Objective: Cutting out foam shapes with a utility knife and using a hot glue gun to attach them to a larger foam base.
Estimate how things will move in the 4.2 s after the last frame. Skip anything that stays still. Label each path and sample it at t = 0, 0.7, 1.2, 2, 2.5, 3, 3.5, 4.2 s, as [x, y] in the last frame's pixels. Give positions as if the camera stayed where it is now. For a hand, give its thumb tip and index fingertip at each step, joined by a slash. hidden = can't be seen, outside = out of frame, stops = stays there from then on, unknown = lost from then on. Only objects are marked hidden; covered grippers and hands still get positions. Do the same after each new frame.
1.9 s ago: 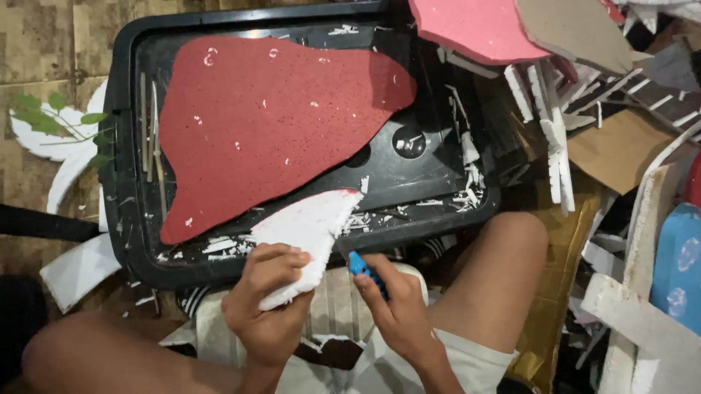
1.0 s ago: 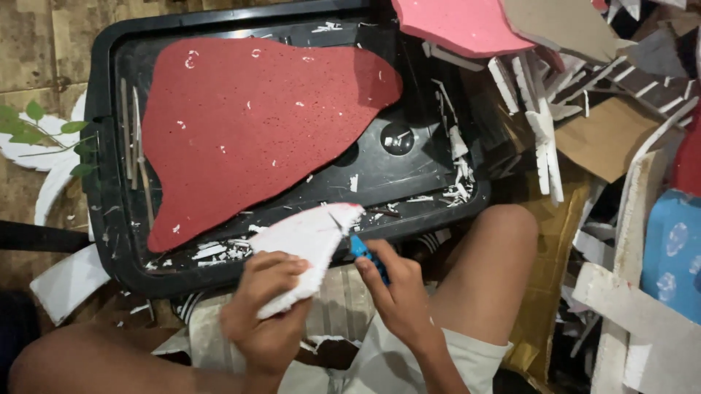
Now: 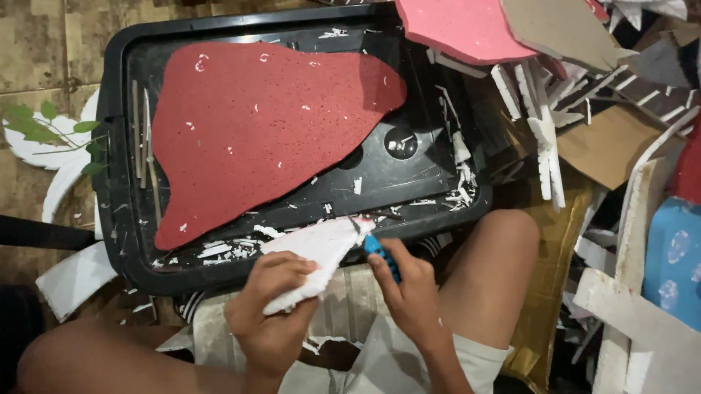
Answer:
small fan-shaped red and white foam piece: [314, 251] [317, 247] [340, 257] [337, 245] [346, 257] [343, 266] [341, 266] [336, 269]
blue utility knife: [375, 247] [385, 244] [402, 271] [399, 272] [386, 275] [384, 271] [384, 270] [384, 261]
left hand: [320, 301]/[306, 281] [330, 315]/[315, 302] [315, 361]/[305, 323] [320, 236]/[316, 210] [333, 236]/[340, 226] [333, 243]/[337, 229] [327, 246]/[333, 234] [326, 249]/[329, 236]
right hand: [373, 260]/[373, 252] [382, 257]/[384, 241] [400, 289]/[391, 262] [401, 278]/[398, 288] [394, 283]/[391, 293] [389, 281]/[402, 298] [390, 279]/[401, 292] [391, 271]/[404, 286]

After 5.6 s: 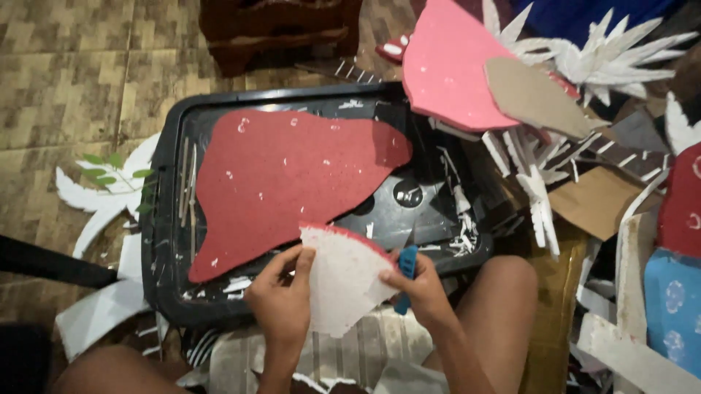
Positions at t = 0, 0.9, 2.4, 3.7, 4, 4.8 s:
small fan-shaped red and white foam piece: [342, 276] [329, 294] [392, 292] [378, 295] [341, 240] [368, 200]
blue utility knife: [407, 265] [393, 283] [454, 287] [410, 292] [413, 284] [393, 293]
left hand: [309, 254]/[301, 249] [286, 264]/[297, 271] [232, 316]/[206, 288] [349, 313]/[357, 300] [315, 256]/[313, 239] [327, 212]/[349, 228]
right hand: [386, 277]/[388, 264] [369, 294]/[373, 286] [434, 297]/[434, 277] [396, 300]/[400, 275] [402, 290]/[401, 290] [376, 311]/[390, 307]

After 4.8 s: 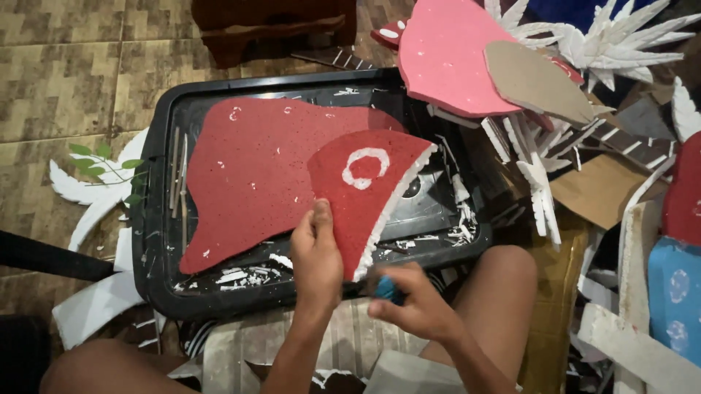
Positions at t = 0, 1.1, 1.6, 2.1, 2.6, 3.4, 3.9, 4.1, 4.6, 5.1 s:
small fan-shaped red and white foam piece: [361, 193] [369, 203] [367, 198] [367, 197] [370, 199] [378, 212] [383, 219] [383, 220] [383, 225] [383, 228]
blue utility knife: [386, 289] [417, 256] [402, 262] [403, 272] [410, 259] [425, 252] [436, 252] [439, 252] [454, 249] [455, 247]
left hand: [318, 205]/[341, 222] [327, 216]/[343, 236] [325, 210]/[343, 234] [324, 208]/[342, 228] [326, 213]/[345, 227] [334, 220]/[354, 240] [342, 224]/[359, 247] stops
right hand: [367, 307]/[384, 303] [395, 259]/[390, 257] [380, 277]/[378, 269] [371, 284]/[373, 282] [384, 266]/[382, 269] [396, 256]/[396, 258] [412, 259]/[411, 261] [412, 253]/[419, 264] [424, 251]/[426, 257] [424, 254]/[423, 254]

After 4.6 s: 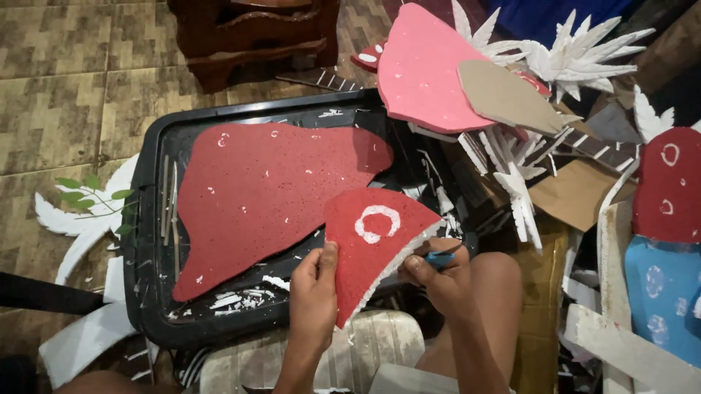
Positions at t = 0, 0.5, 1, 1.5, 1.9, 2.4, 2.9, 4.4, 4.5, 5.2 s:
small fan-shaped red and white foam piece: [370, 241] [370, 243] [369, 242] [365, 244] [362, 246] [363, 252] [365, 254] [362, 255] [364, 258] [351, 267]
blue utility knife: [440, 259] [442, 257] [418, 270] [434, 255] [444, 253] [452, 254] [453, 258] [467, 262] [465, 267] [454, 277]
left hand: [329, 245]/[345, 270] [328, 247]/[348, 266] [325, 247]/[345, 267] [322, 250]/[342, 267] [319, 252]/[339, 272] [323, 258]/[342, 279] [326, 260]/[345, 275] [319, 260]/[335, 281] [318, 263]/[334, 282] [307, 272]/[322, 283]
right hand: [412, 263]/[414, 269] [412, 266]/[411, 266] [388, 286]/[406, 286] [413, 264]/[412, 264] [414, 259]/[417, 263] [413, 256]/[422, 264] [411, 262]/[418, 264] [428, 264]/[423, 259] [427, 268]/[418, 255] [404, 285]/[409, 271]

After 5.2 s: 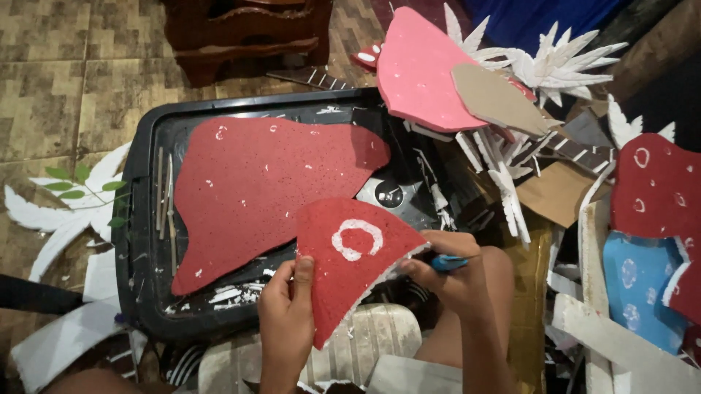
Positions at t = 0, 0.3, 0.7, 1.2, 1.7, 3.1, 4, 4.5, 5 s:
small fan-shaped red and white foam piece: [349, 256] [349, 257] [354, 246] [360, 247] [359, 239] [338, 224] [333, 253] [342, 268] [344, 250]
blue utility knife: [449, 263] [443, 262] [448, 253] [426, 258] [415, 262] [389, 259] [411, 243] [413, 240] [414, 237]
left hand: [307, 260]/[320, 272] [308, 262]/[320, 272] [314, 252]/[327, 263] [322, 255]/[340, 273] [323, 248]/[340, 261] [303, 240]/[320, 250] [299, 274]/[306, 280] [305, 297]/[324, 308] [292, 299]/[305, 304]
right hand: [403, 271]/[407, 258] [399, 266]/[405, 258] [410, 253]/[410, 253] [389, 268]/[395, 267] [379, 275]/[387, 269] [364, 271]/[368, 248] [392, 234]/[386, 223] [396, 229]/[390, 230] [402, 227]/[396, 229]

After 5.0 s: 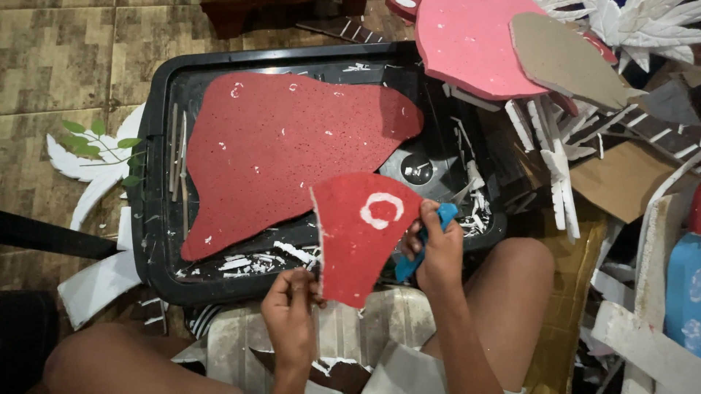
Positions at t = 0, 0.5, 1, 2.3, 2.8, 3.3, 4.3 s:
small fan-shaped red and white foam piece: [359, 228] [351, 266] [267, 214] [353, 228] [349, 221] stops
blue utility knife: [440, 219] [418, 221] [427, 219] [416, 224] [422, 220] stops
left hand: [301, 275]/[314, 280] [316, 255]/[313, 237] [298, 246]/[283, 230] [303, 255]/[303, 244] [298, 254]/[301, 242] [303, 255]/[303, 240] [307, 254]/[307, 240]
right hand: [427, 207]/[420, 208] [399, 215]/[393, 210] [420, 225]/[426, 206] [393, 229]/[397, 219] [401, 221]/[402, 216] [393, 230]/[393, 214] [399, 226]/[404, 207]

